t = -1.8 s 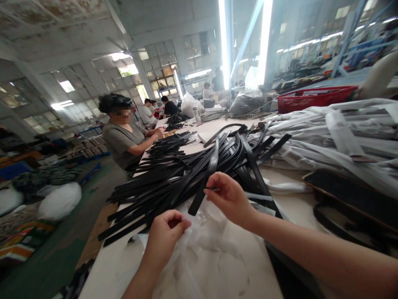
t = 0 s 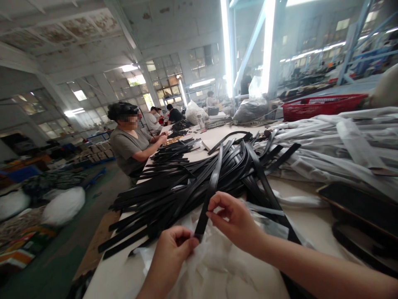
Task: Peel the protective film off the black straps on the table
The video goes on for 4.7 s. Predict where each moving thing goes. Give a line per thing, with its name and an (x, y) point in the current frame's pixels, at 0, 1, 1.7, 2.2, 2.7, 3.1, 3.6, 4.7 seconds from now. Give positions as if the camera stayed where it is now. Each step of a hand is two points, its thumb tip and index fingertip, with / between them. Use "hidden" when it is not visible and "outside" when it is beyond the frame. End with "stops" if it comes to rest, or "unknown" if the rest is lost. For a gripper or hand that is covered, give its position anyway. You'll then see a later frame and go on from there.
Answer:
black strap: (215, 176) (215, 183) (219, 188) (216, 193) (211, 198) (215, 209) (205, 221) (219, 220)
clear plastic film sleeve: (193, 262) (206, 266) (202, 265) (213, 272) (206, 269) (210, 275) (200, 274) (218, 274)
left hand: (200, 240)/(197, 245) (207, 241)/(198, 259) (208, 237)/(217, 250) (220, 257)/(219, 262) (215, 245)/(208, 248) (219, 260)/(214, 261) (208, 239)/(206, 239) (211, 244)/(222, 253)
right hand: (210, 215)/(211, 212) (208, 199)/(217, 197) (213, 195)/(221, 192) (213, 199)/(218, 192) (209, 222)/(209, 209) (212, 192)/(211, 189) (206, 221)/(199, 219) (215, 189)/(213, 182)

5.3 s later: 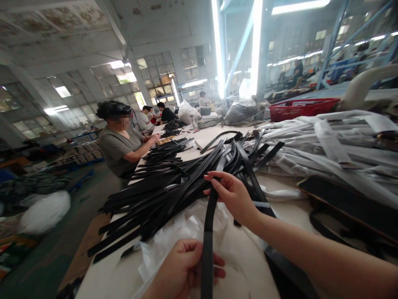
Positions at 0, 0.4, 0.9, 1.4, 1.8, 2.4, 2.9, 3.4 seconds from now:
black strap: (210, 216) (211, 218) (207, 218) (209, 221) (211, 222) (208, 233) (203, 238) (199, 238)
clear plastic film sleeve: (207, 267) (207, 267) (201, 260) (201, 266) (204, 263) (201, 277) (196, 273) (192, 270)
left hand: (209, 240)/(212, 256) (208, 241)/(212, 255) (202, 235)/(220, 251) (205, 239)/(215, 250) (205, 241)/(212, 257) (207, 243)/(204, 240) (199, 235)/(196, 248) (195, 230)/(192, 243)
right hand: (210, 181)/(207, 177) (208, 182)/(207, 178) (208, 183)/(207, 179) (211, 181)/(209, 176) (211, 178)/(210, 176) (211, 184)/(209, 173) (206, 193)/(203, 184) (206, 191)/(212, 164)

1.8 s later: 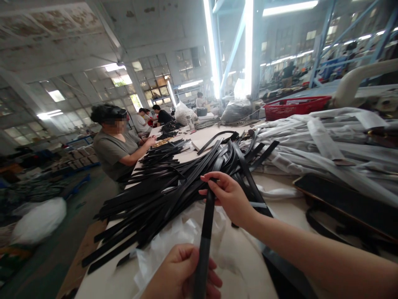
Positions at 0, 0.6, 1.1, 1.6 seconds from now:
black strap: (207, 226) (205, 237) (200, 244) (195, 244)
clear plastic film sleeve: (201, 270) (199, 284) (194, 280) (189, 278)
left hand: (202, 246)/(210, 263) (204, 248)/(201, 245) (196, 240)/(193, 254) (192, 235)/(189, 248)
right hand: (207, 181)/(206, 178) (206, 187)/(205, 175) (202, 197)/(199, 187) (202, 194)/(207, 167)

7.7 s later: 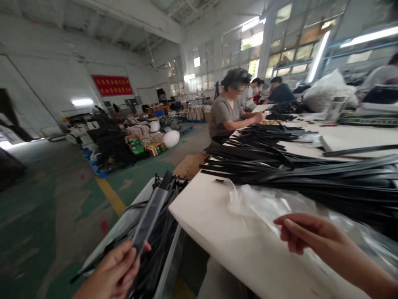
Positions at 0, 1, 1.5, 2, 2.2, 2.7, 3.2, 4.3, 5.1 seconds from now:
clear plastic film sleeve: hidden hidden hidden (256, 176) (249, 178) hidden hidden (252, 190) (258, 189)
black strap: hidden hidden hidden hidden hidden hidden (380, 190) (371, 192) (380, 192)
left hand: (139, 248)/(147, 253) (258, 199)/(273, 200) (274, 181)/(281, 179) (259, 156)/(251, 155) (249, 153)/(243, 150) unknown
right hand: (282, 222)/(272, 227) (279, 218)/(274, 215) (303, 193)/(305, 173) (309, 191)/(303, 188) (298, 196)/(292, 186) (288, 196)/(288, 199) (321, 187)/(312, 182) (314, 190)/(318, 204) (306, 195)/(312, 205)

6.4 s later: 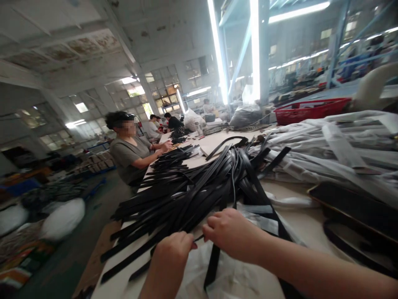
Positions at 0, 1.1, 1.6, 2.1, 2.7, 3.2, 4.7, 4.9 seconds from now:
clear plastic film sleeve: (190, 256) (158, 274) (143, 258) (184, 233) (179, 222) (157, 205) (124, 261) (131, 257)
black strap: (234, 191) (235, 204) (238, 208) (240, 212) (220, 205) (209, 188) (186, 225) (187, 237)
left hand: (186, 243)/(192, 248) (188, 248)/(198, 246) (193, 239)/(192, 239) (177, 234)/(179, 244) (158, 228)/(162, 227) unknown
right hand: (209, 237)/(211, 238) (208, 246)/(208, 250) (208, 244)/(203, 240) (206, 236)/(200, 231) (213, 211)/(214, 216) (218, 191)/(222, 194) (209, 216)/(212, 219) (209, 220)/(213, 225)

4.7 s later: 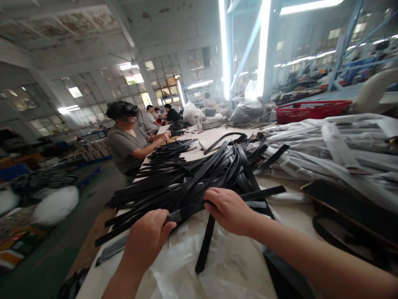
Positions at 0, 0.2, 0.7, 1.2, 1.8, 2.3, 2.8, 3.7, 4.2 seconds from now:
clear plastic film sleeve: (121, 245) (128, 242) (127, 241) (126, 238) (116, 243) (111, 239) (122, 241) (124, 237) (121, 239)
black strap: (183, 213) (184, 225) (178, 223) (171, 240) (160, 236) (152, 230) (156, 237) (157, 230) (152, 232)
left hand: (176, 222)/(170, 220) (185, 228)/(175, 224) (189, 228)/(180, 224) (182, 224)/(185, 235) (165, 231)/(177, 230) (178, 231)/(178, 217) (178, 224)/(176, 237) (173, 220)/(170, 231) (175, 222)/(174, 232)
right hand: (207, 206)/(209, 209) (207, 210)/(211, 215) (202, 219)/(206, 225) (197, 244)/(200, 248) (199, 234)/(204, 243) (198, 229)/(203, 237) (198, 233)/(209, 241) (204, 229)/(210, 236) (196, 230)/(209, 240)

